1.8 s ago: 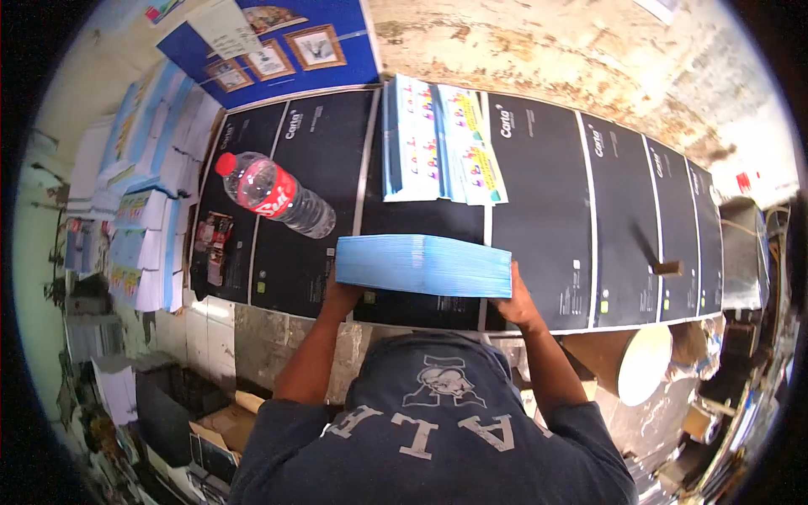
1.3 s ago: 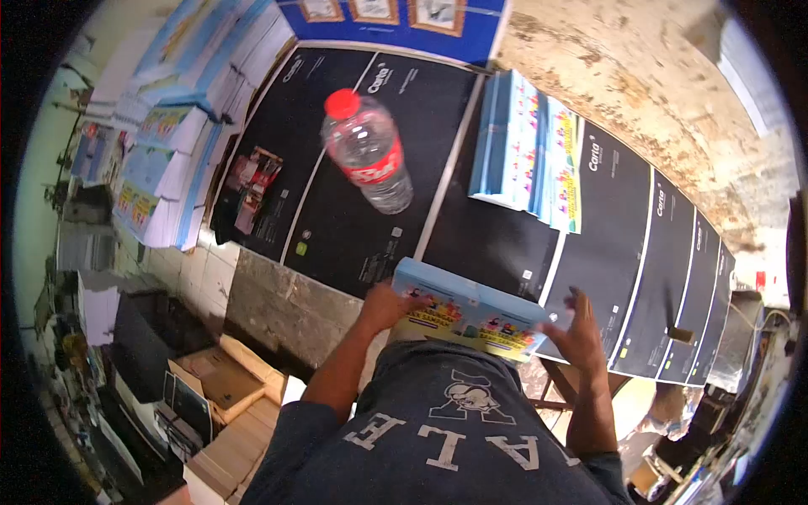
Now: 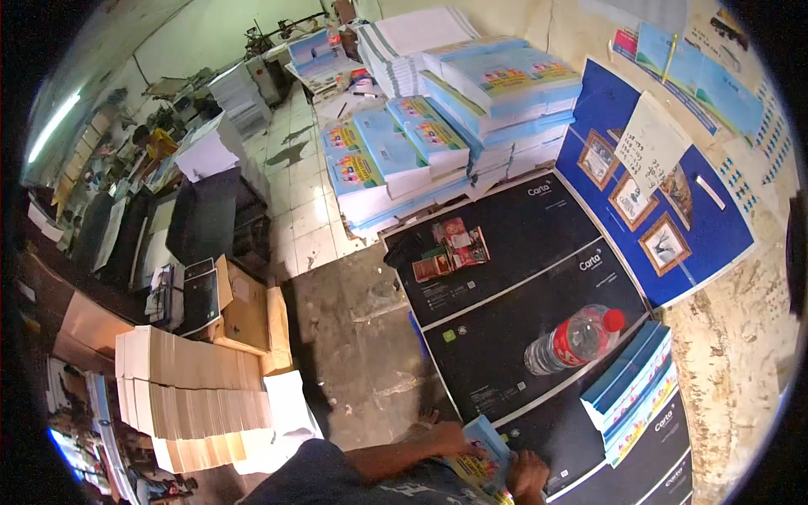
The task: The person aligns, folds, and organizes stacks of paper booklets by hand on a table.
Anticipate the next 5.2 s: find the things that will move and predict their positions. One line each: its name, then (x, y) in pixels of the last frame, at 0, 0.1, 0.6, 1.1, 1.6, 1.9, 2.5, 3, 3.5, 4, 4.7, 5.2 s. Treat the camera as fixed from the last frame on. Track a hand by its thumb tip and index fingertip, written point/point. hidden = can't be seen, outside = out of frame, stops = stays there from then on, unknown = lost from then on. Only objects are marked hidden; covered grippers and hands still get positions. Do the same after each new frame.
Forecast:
stack of blue folded booklets: (482, 457) (482, 458) (490, 469) (525, 455) (536, 464) (539, 466) (554, 459) (546, 456) (544, 442) (546, 462) (549, 447) (546, 446)
left hand: (481, 456)/(455, 442) (479, 456)/(459, 435) (485, 457)/(466, 442) (501, 442)/(514, 416) (522, 464)/(559, 458) (521, 465)/(555, 459) (531, 471)/(538, 468) (527, 438)/(515, 427) (520, 460)/(537, 432) (498, 447)/(531, 428) (501, 441)/(513, 408) (510, 423)/(514, 392)
right hand: (511, 458)/(518, 461) (513, 458)/(519, 461) (536, 475)/(540, 476) outside/(554, 486) outside/(561, 486) (544, 487)/(567, 458) (562, 474)/(582, 462) (564, 479)/(571, 466) (551, 492)/(597, 475) (552, 491)/(576, 475) (552, 493)/(582, 477) (576, 486)/(591, 470)

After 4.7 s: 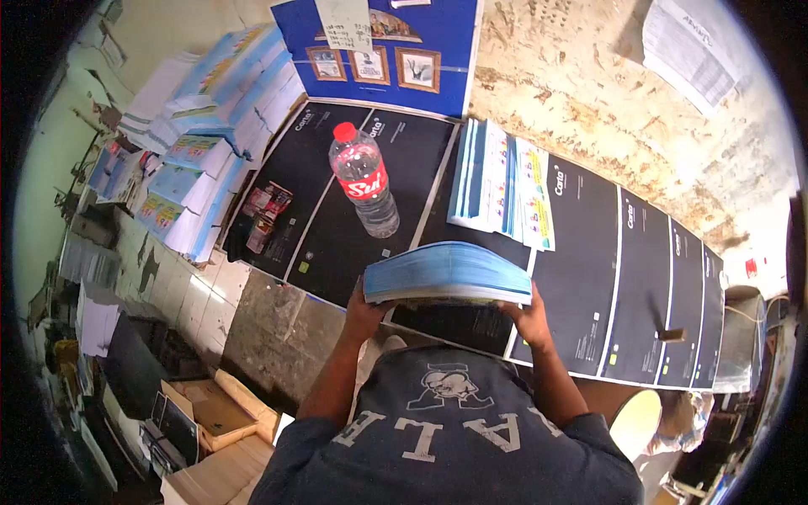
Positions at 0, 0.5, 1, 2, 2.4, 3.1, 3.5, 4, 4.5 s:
stack of blue folded booklets: (447, 274) (446, 276) (447, 277) (160, 238) (133, 173) (159, 182) stops
left hand: (398, 302)/(379, 270) (385, 281)/(375, 260) (401, 305)/(373, 265) (142, 291)/(138, 282) (109, 203)/(114, 215) (138, 207)/(136, 223) (132, 207)/(138, 220) (173, 271)/(180, 272) (457, 217)/(441, 205)
right hand: (500, 307)/(512, 273) (512, 283)/(518, 262) (500, 302)/(513, 273) (183, 184)/(188, 174) (150, 124)/(161, 123) (177, 145)/(190, 136) (161, 142)/(184, 134) (143, 194)/(143, 176) (562, 207)/(569, 214)

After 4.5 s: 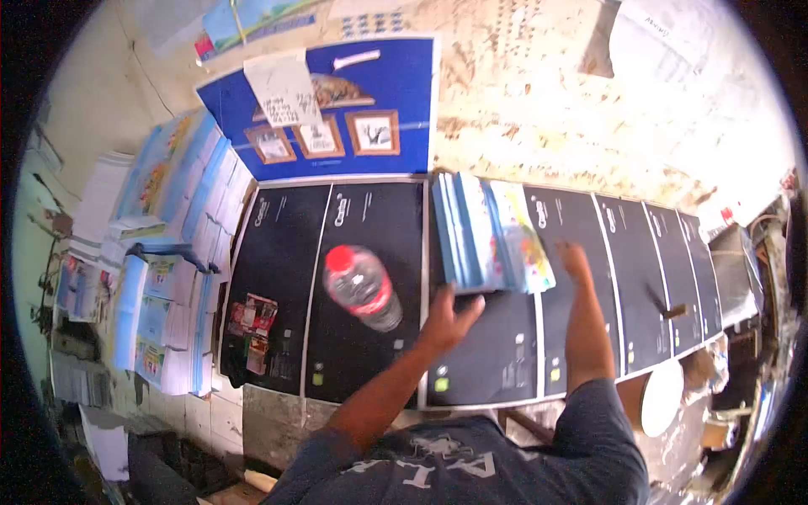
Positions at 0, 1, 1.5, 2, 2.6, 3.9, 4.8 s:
stack of blue folded booklets: (490, 235) (509, 301) (484, 354) (472, 368) (483, 363) (484, 337) (481, 366)
left hand: (469, 300)/(443, 285) (503, 327)/(501, 282) (481, 384)/(486, 330) (439, 381)/(445, 355) (429, 390)/(420, 352) (433, 377)/(402, 343) (430, 392)/(411, 362)
right hand: (551, 241)/(558, 243) (573, 326)/(575, 305) (510, 392)/(508, 335) (518, 379)/(518, 353) (550, 381)/(551, 342) (543, 363)/(557, 328) (537, 378)/(540, 346)

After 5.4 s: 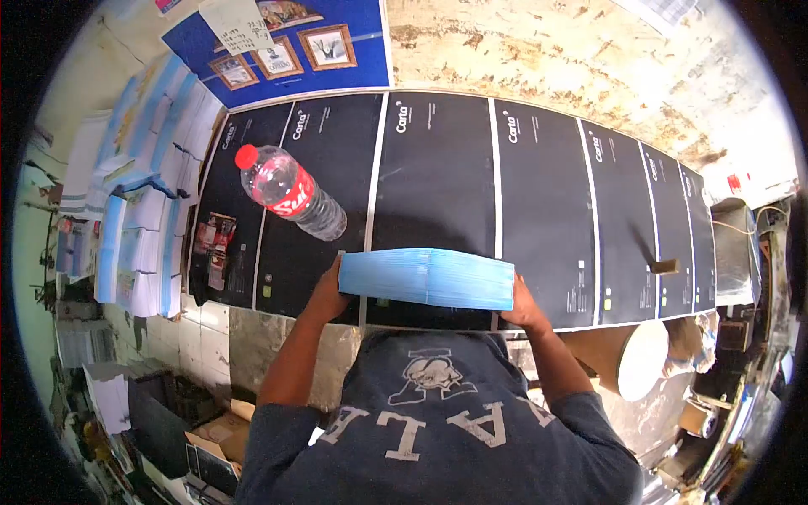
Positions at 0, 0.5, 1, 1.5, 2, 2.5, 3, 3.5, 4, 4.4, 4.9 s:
stack of blue folded booklets: (427, 278) (457, 265) (447, 255) (433, 260) (429, 260) (428, 259) (431, 255) stops
left hand: (355, 289)/(349, 258) (400, 235)/(400, 211) (431, 286)/(464, 225) (423, 275)/(453, 232) (412, 284)/(444, 240) (410, 284)/(441, 240) (414, 282)/(442, 239) (414, 279)/(443, 238) (417, 284)/(444, 238) stops
right hand: (490, 300)/(491, 270) (504, 312)/(506, 292) (467, 324)/(474, 313) (494, 290)/(492, 260) (461, 277)/(454, 259) (462, 273)/(455, 259) (459, 277)/(459, 252) (465, 271)/(462, 251) (459, 272)/(458, 247) (459, 272)/(460, 248) (454, 272)/(454, 245)

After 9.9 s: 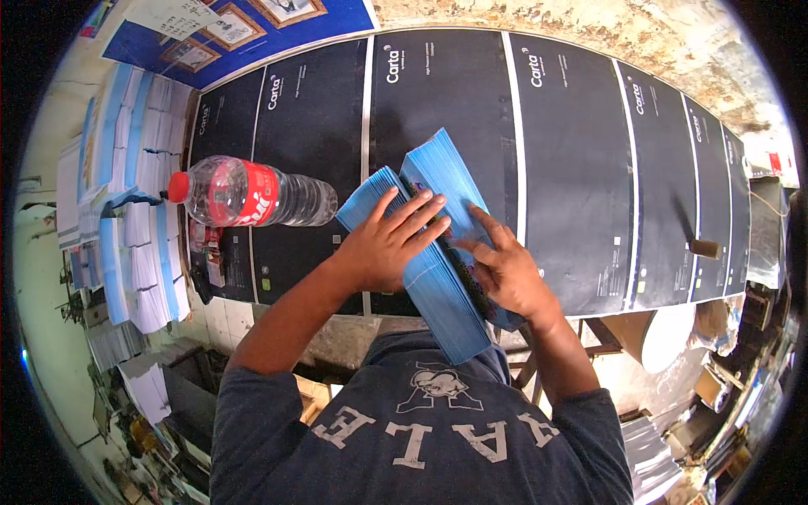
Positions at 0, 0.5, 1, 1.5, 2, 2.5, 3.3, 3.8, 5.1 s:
right hand: (459, 274)/(461, 245) (451, 282)/(462, 246) (457, 277)/(460, 250) (455, 276)/(460, 246) (453, 279)/(456, 253) (452, 280)/(459, 251) (447, 284)/(456, 252) (451, 279)/(450, 253) (456, 279)/(453, 256)

